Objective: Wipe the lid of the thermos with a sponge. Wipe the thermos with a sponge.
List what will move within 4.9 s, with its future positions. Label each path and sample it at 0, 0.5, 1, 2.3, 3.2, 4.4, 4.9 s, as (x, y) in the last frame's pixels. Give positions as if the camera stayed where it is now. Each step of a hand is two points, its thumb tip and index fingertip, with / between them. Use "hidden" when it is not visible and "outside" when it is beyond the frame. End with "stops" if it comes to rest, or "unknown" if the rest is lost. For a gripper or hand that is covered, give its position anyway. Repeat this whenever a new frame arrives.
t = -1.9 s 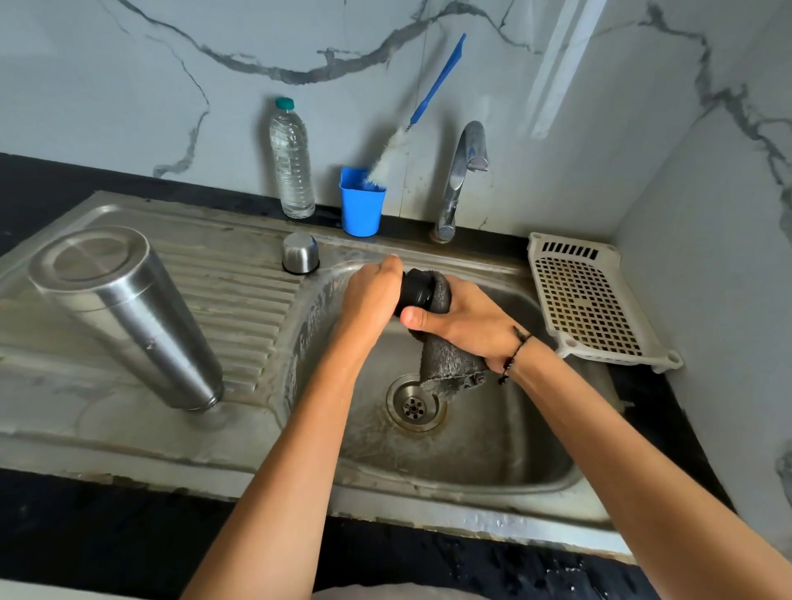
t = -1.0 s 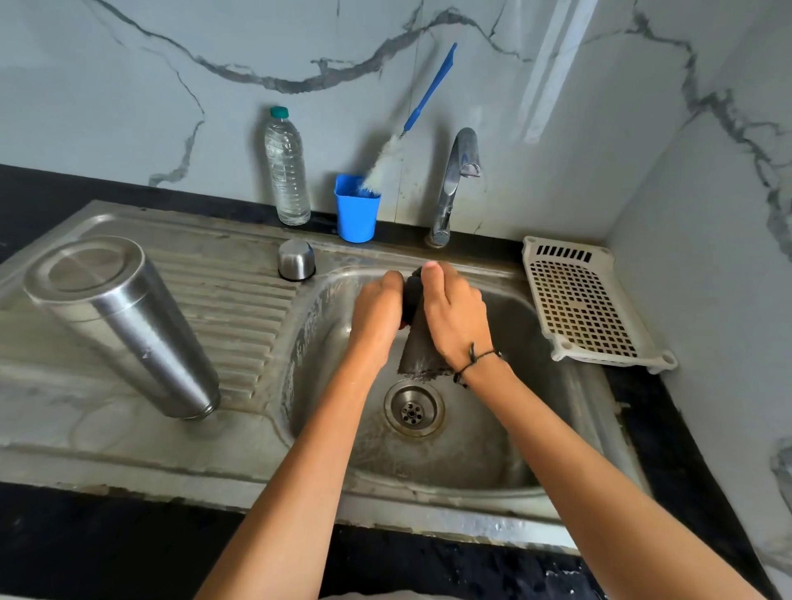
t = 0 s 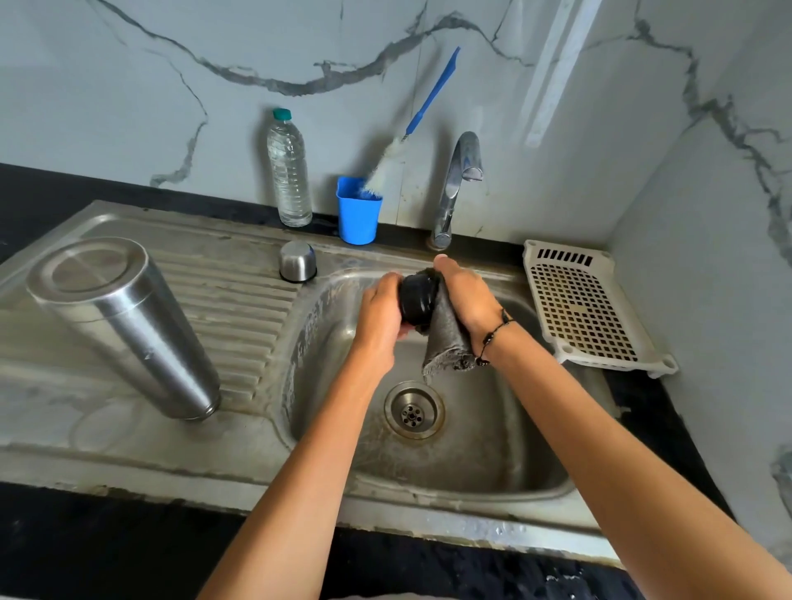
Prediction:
black thermos lid: (417, 297) (412, 291) (410, 278) (256, 292) (254, 298) (253, 304) (253, 304)
dark grey sponge pad: (445, 332) (440, 326) (447, 319) (313, 333) (307, 336) (296, 370) (388, 325)
stainless steel thermos: (136, 332) (136, 332) (136, 332) (136, 332) (136, 332) (144, 330) (244, 294)
left hand: (397, 275)/(411, 286) (388, 256)/(419, 296) (399, 258)/(403, 269) (263, 295)/(240, 280) (255, 300)/(216, 279) (201, 337)/(77, 321) (246, 271)/(221, 274)
right hand: (430, 255)/(422, 289) (426, 251)/(426, 268) (456, 248)/(451, 264) (302, 277)/(311, 289) (293, 281)/(302, 293) (297, 304)/(296, 320) (398, 263)/(379, 272)

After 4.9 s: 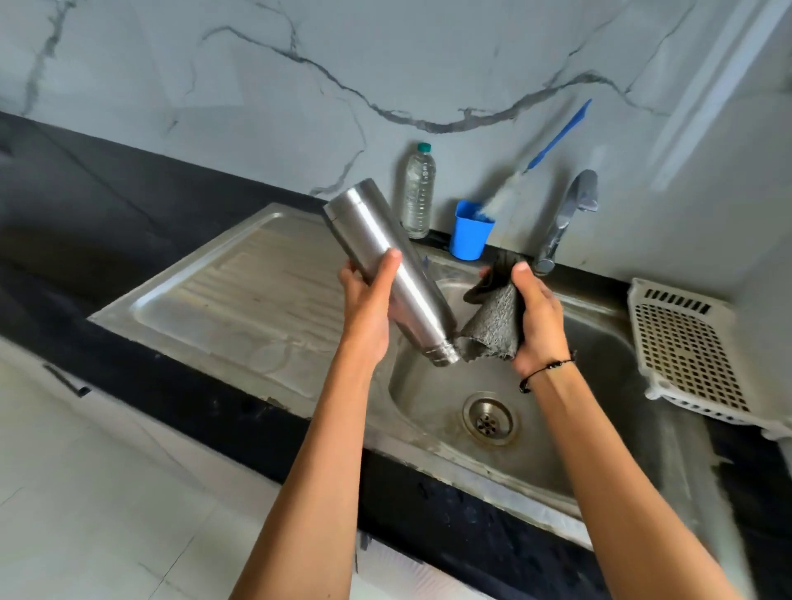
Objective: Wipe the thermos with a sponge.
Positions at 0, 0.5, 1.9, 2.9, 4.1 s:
dark grey sponge pad: (494, 315) (542, 340) (504, 282) (518, 330) (530, 238)
stainless steel thermos: (391, 272) (478, 289) (492, 315) (495, 306) (512, 316)
left hand: (398, 255)/(375, 257) (504, 315)/(512, 292) (492, 276)/(531, 283) (478, 277)/(525, 296) (506, 263)/(539, 291)
right hand: (511, 266)/(494, 272) (556, 296)/(569, 298) (497, 297)/(490, 275) (509, 304)/(488, 313) (536, 241)/(518, 244)

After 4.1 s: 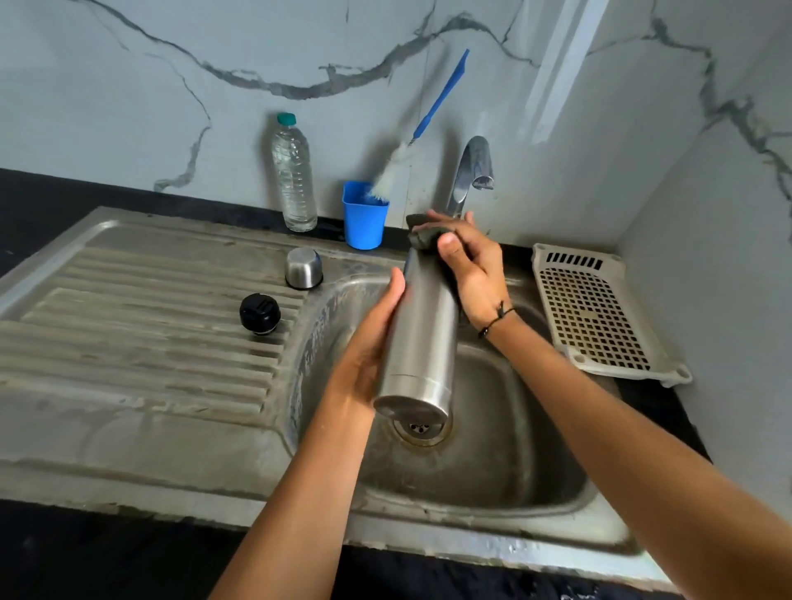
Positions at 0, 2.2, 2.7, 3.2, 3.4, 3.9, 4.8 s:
dark grey sponge pad: (428, 233) (464, 339) (410, 294) (469, 258) (433, 242) (448, 347) (476, 315)
stainless steel thermos: (422, 328) hidden hidden (416, 319) (423, 330) (397, 318) (429, 326)
right hand: (435, 236)/(415, 239) (444, 324)/(451, 331) (418, 284)/(395, 290) (477, 237)/(468, 249) (440, 239)/(425, 238) (435, 305)/(416, 310) (492, 291)/(465, 293)

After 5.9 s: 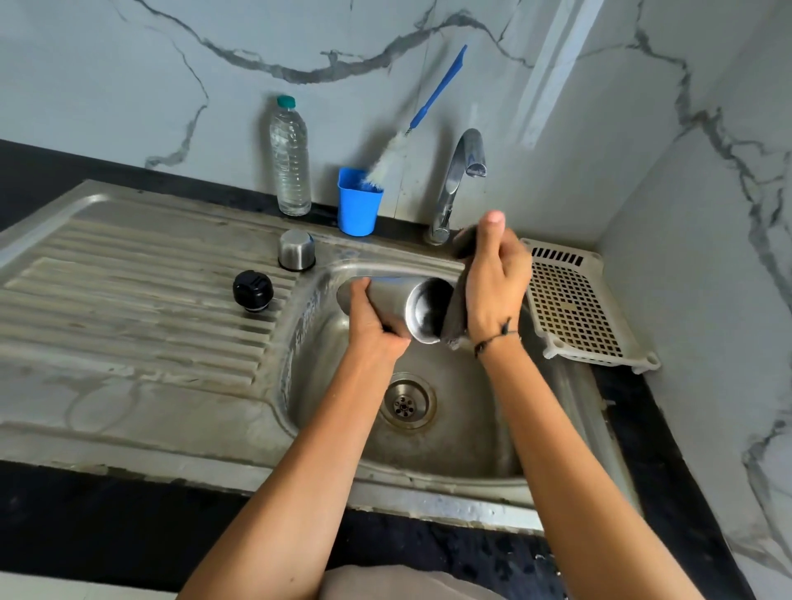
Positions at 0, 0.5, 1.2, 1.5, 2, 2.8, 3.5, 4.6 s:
dark grey sponge pad: (459, 291) (391, 272) (471, 231) (461, 265) (512, 260) (513, 260) (523, 249) (487, 242)
stainless steel thermos: (398, 304) (380, 294) (434, 301) (427, 303) (450, 323) (450, 329) (456, 326) (454, 282)
left hand: (382, 267)/(395, 286) (382, 264)/(411, 263) (450, 296)/(428, 271) (450, 311)/(421, 258) (464, 317)/(473, 290) (475, 333)/(479, 297) (480, 320)/(481, 294) (477, 307)/(430, 243)
right hand: (492, 209)/(451, 252) (395, 236)/(394, 261) (509, 180)/(488, 192) (447, 228)/(457, 220) (486, 225)/(462, 210) (486, 228)/(459, 208) (497, 207)/(467, 195) (475, 203)/(491, 200)

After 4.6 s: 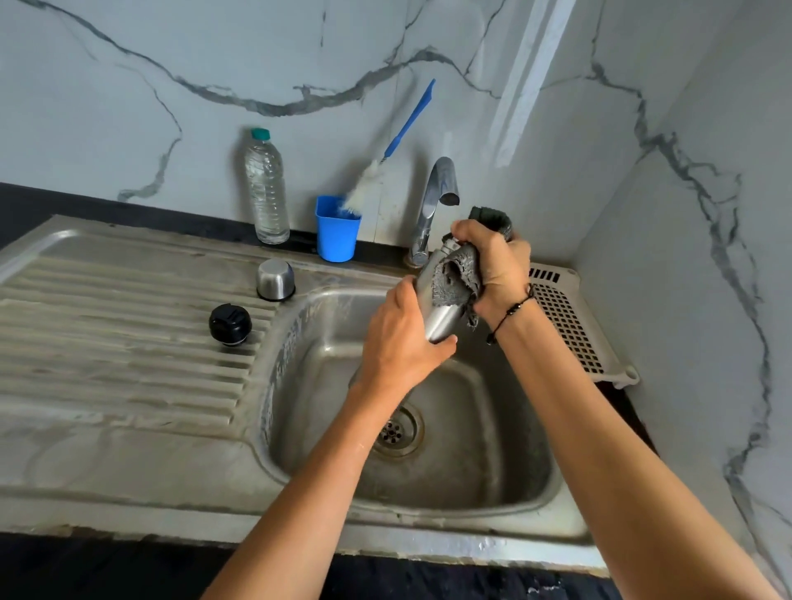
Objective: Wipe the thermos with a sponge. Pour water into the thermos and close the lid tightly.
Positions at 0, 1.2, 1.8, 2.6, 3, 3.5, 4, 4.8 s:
dark grey sponge pad: (463, 270) (407, 367) (309, 346) (255, 379) (249, 392) (239, 418) (430, 405) (550, 326)
stainless steel thermos: (433, 309) (366, 313) (226, 281) (145, 347) (143, 347) (133, 358) stops
left hand: (457, 334)/(408, 271) (380, 283)/(358, 293) (269, 310)/(191, 275) (195, 358)/(97, 336) (192, 364)/(84, 343) (148, 413)/(89, 409) (360, 393)/(362, 385) (517, 300)/(520, 297)
right hand: (449, 232)/(465, 228) (385, 363)/(401, 306) (331, 297)/(299, 299) (274, 321)/(235, 329) (268, 329)/(228, 339) (258, 346)/(215, 356) (426, 376)/(407, 362) (521, 309)/(537, 299)

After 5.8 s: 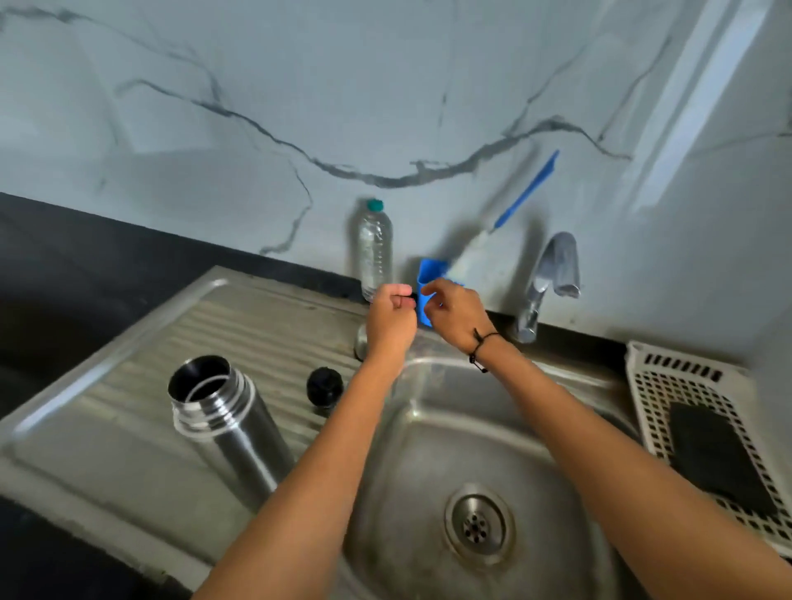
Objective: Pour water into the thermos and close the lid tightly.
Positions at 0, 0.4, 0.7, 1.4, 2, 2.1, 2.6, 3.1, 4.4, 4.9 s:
clear plastic water bottle: (375, 251) (375, 251) (375, 247) (414, 264) (382, 507) (377, 528) (340, 551) (362, 534) (246, 587) outside
green bottle cap: (375, 205) (375, 205) (371, 206) (416, 207) (387, 487) (369, 497) (308, 510) (329, 485) hidden hidden
left hand: (402, 313)/(416, 292) (370, 255)/(369, 240) (370, 278)/(361, 256) (463, 281)/(385, 257) (435, 533)/(362, 478) (421, 536)/(354, 485) (384, 556)/(326, 477) (371, 558)/(343, 484) outside/(205, 539) outside/(172, 560)
right hand: (433, 303)/(424, 291) (379, 220)/(377, 194) (364, 208)/(373, 209) (388, 202)/(413, 200) (349, 493)/(381, 467) (332, 504)/(364, 473) (277, 482)/(316, 498) (286, 509)/(344, 455) (304, 532)/(295, 519) (295, 527)/(288, 530)

